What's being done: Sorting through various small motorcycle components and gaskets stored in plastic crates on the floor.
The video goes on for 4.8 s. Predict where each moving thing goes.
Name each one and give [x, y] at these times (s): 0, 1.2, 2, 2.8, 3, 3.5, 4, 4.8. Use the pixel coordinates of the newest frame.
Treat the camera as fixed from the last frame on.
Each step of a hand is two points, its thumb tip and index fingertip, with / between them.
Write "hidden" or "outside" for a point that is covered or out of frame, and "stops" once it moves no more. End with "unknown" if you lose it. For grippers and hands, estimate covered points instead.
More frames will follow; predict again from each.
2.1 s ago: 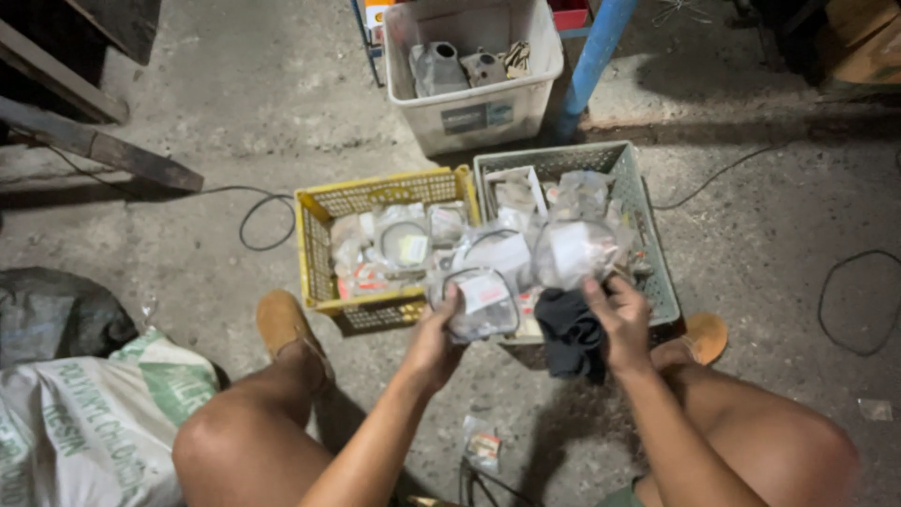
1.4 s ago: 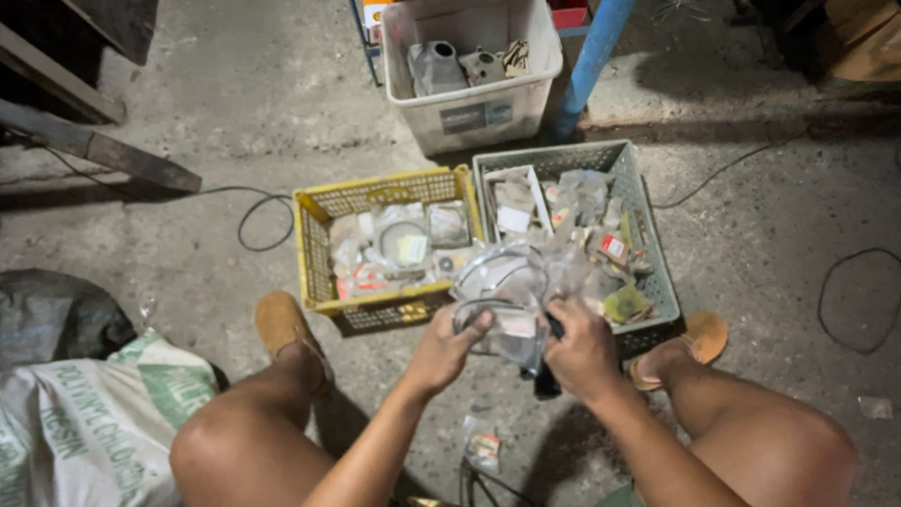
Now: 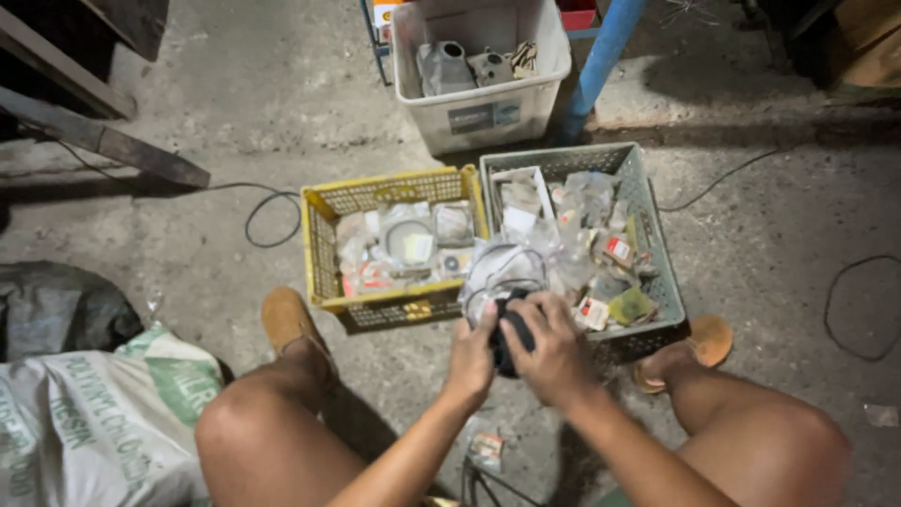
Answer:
bunch of bagged ring gaskets: [505, 279] [486, 267] [503, 288] [482, 263] [490, 278] [498, 273] [484, 283] [506, 274]
black cloth rag: [512, 332] [555, 372] [558, 337] [547, 314] [513, 320] [498, 337] [550, 384] [547, 356]
left hand: [491, 304]/[494, 311] [470, 283]/[473, 297] [485, 272]/[483, 293] [488, 290]/[486, 287] [498, 310]/[496, 301] [507, 316]/[501, 303] [488, 293]/[478, 280] [489, 296]/[493, 300]
right hand: [504, 324]/[511, 306] [566, 304]/[556, 292] [556, 332]/[544, 317] [555, 298]/[581, 268] [520, 297]/[520, 287] [503, 350]/[496, 329] [525, 324]/[523, 319] [567, 286]/[575, 308]

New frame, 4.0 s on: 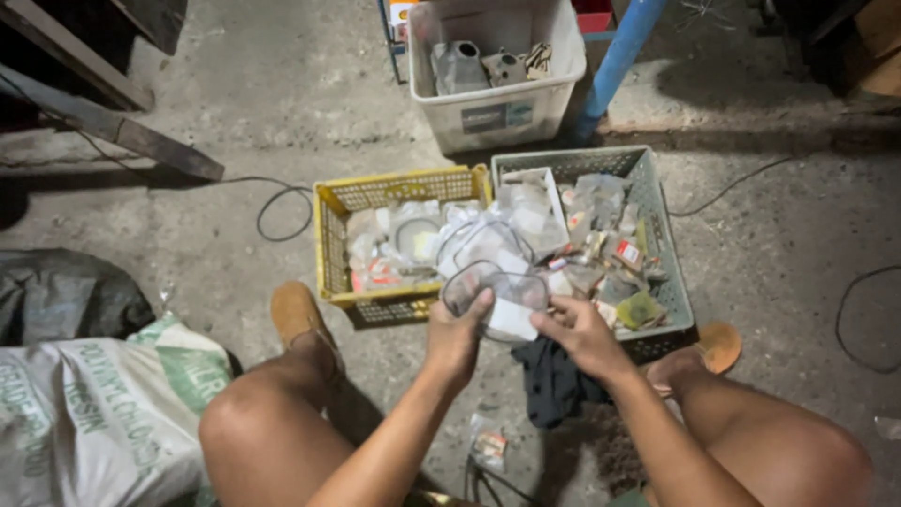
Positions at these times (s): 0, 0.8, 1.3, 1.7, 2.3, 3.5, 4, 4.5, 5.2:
bunch of bagged ring gaskets: [490, 279] [513, 270] [509, 274] [508, 268] [496, 267] [503, 260] [518, 263] [488, 271] [489, 264]
black cloth rag: [553, 380] [551, 352] [541, 362] [530, 357] [557, 334] [509, 295] [507, 307] [567, 312] [524, 365]
left hand: [494, 288]/[484, 275] [496, 291]/[499, 295] [511, 308]/[504, 323] [509, 311]/[506, 323] [489, 280]/[499, 302] [482, 308]/[514, 331] [492, 314]/[507, 309] [463, 285]/[482, 305] [435, 286]/[483, 271]
right hand: [530, 320]/[528, 315] [573, 283]/[580, 306] [546, 295]/[562, 321] [547, 303]/[559, 327] [637, 272]/[623, 290] [518, 323]/[518, 287] [510, 336]/[510, 299] [580, 313]/[558, 292] [520, 315]/[522, 311]

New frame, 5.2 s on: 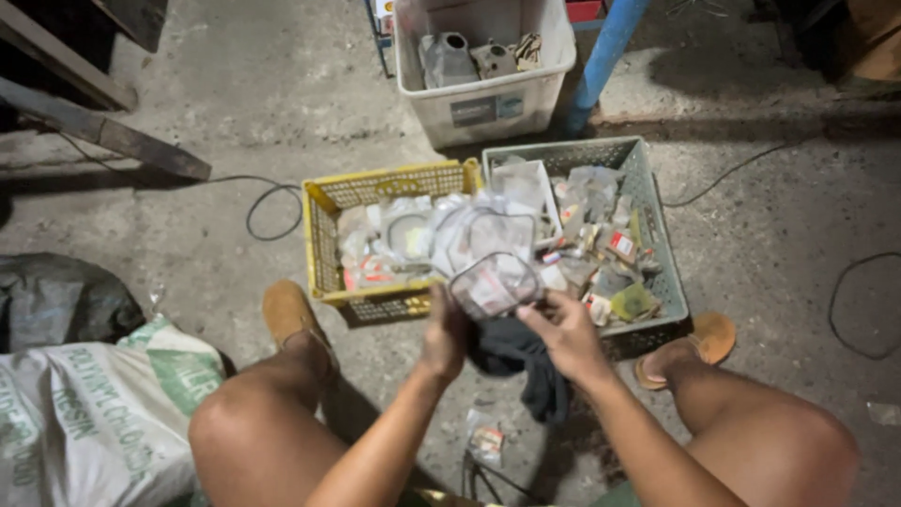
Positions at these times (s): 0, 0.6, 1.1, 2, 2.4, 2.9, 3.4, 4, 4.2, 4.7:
bunch of bagged ring gaskets: [489, 261] [497, 272] [474, 255] [505, 271] [472, 260] [457, 260] [449, 260] [454, 256] [471, 258] [508, 274]
black cloth rag: [524, 362] [556, 265] [589, 303] [542, 337] [544, 293] [567, 304] [533, 299] [547, 320] stops
left hand: [434, 283]/[483, 268] [483, 294]/[474, 262] [487, 296]/[465, 253] [514, 333]/[503, 289] [474, 309]/[459, 268] [470, 305]/[450, 260] [454, 304]/[438, 261] [460, 301]/[448, 257] [459, 283]/[456, 262] [508, 323]/[509, 313]
right hand: [520, 312]/[522, 307] [560, 301]/[563, 292] [645, 260]/[641, 266] [568, 295]/[568, 284] [552, 298]/[553, 282] [588, 282]/[603, 272] [542, 300]/[551, 286] [515, 287]/[509, 272] [543, 274]/[541, 264] [528, 268]/[543, 254]

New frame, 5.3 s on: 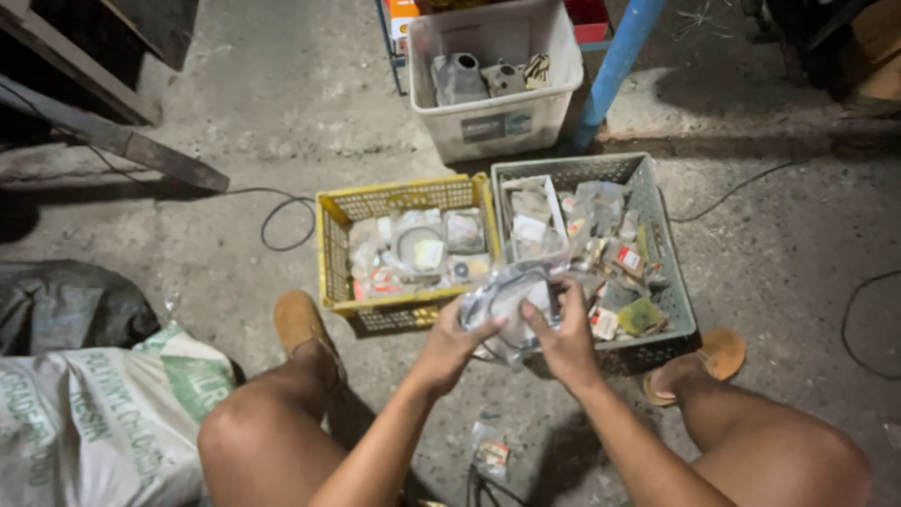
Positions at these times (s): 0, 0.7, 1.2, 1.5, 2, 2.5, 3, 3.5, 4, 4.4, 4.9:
bunch of bagged ring gaskets: [510, 307] [512, 316] [511, 316] [510, 318] [505, 311] [505, 305] [502, 322] [475, 307] [507, 317] [509, 311] [505, 309]
left hand: [513, 320]/[497, 302] [505, 340]/[490, 288] [498, 350]/[490, 321] [497, 355]/[493, 326] [497, 333]/[488, 294] [481, 292]/[448, 265] [466, 294]/[475, 282] [451, 308]/[476, 298] [485, 320]/[490, 305] [495, 328]/[497, 305] [485, 281]/[484, 287]
right hand: [521, 303]/[546, 279] [552, 290]/[560, 299] [558, 290]/[558, 275] [563, 287]/[558, 276] [536, 318]/[526, 291] [518, 310]/[525, 280] [505, 329]/[515, 295] [468, 385]/[476, 317] [510, 317]/[552, 271] [544, 291]/[549, 297] [531, 308]/[543, 293]

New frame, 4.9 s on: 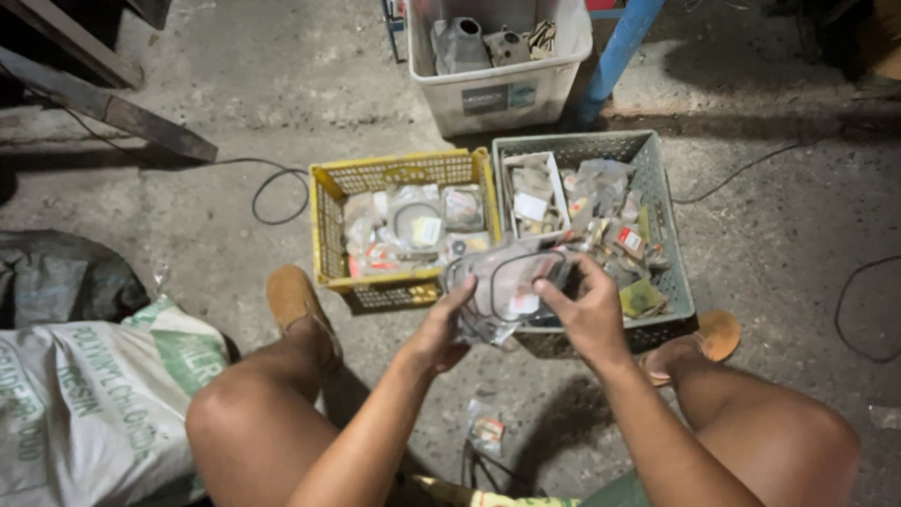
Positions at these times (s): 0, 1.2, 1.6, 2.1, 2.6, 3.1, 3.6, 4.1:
left hand: [488, 258]/[485, 264] [479, 259]/[493, 271] [469, 249]/[497, 266] [468, 269]/[479, 270] [486, 277]/[462, 260] [460, 253]/[470, 258] [482, 266]/[467, 256] [517, 300]/[491, 274]
right hand: [533, 287]/[547, 271] [545, 278]/[550, 278] [501, 299]/[520, 283] [555, 255]/[567, 258] [514, 275]/[529, 266] [533, 272]/[543, 270] [520, 285]/[548, 268] [500, 359]/[508, 252]

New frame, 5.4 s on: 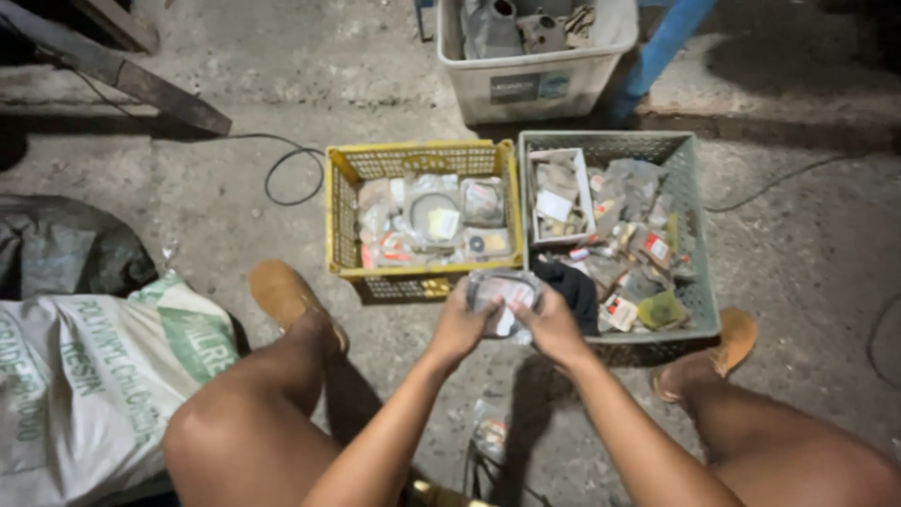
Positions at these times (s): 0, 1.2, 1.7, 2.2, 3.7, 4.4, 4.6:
bunch of bagged ring gaskets: [503, 301] [475, 232] [473, 224] [479, 221] [466, 221] [470, 214] [468, 210]
left hand: [505, 296]/[486, 282] [454, 211]/[451, 209] [443, 200]/[453, 213] [473, 222]/[459, 222] [458, 223]/[444, 209] [477, 233]/[465, 218] [475, 232]/[465, 218]
right hand: [506, 303]/[514, 283] [487, 226]/[493, 218] [482, 226]/[500, 215] [483, 222]/[503, 204] [481, 216]/[480, 212] [478, 193]/[481, 207] [485, 212]/[477, 206]

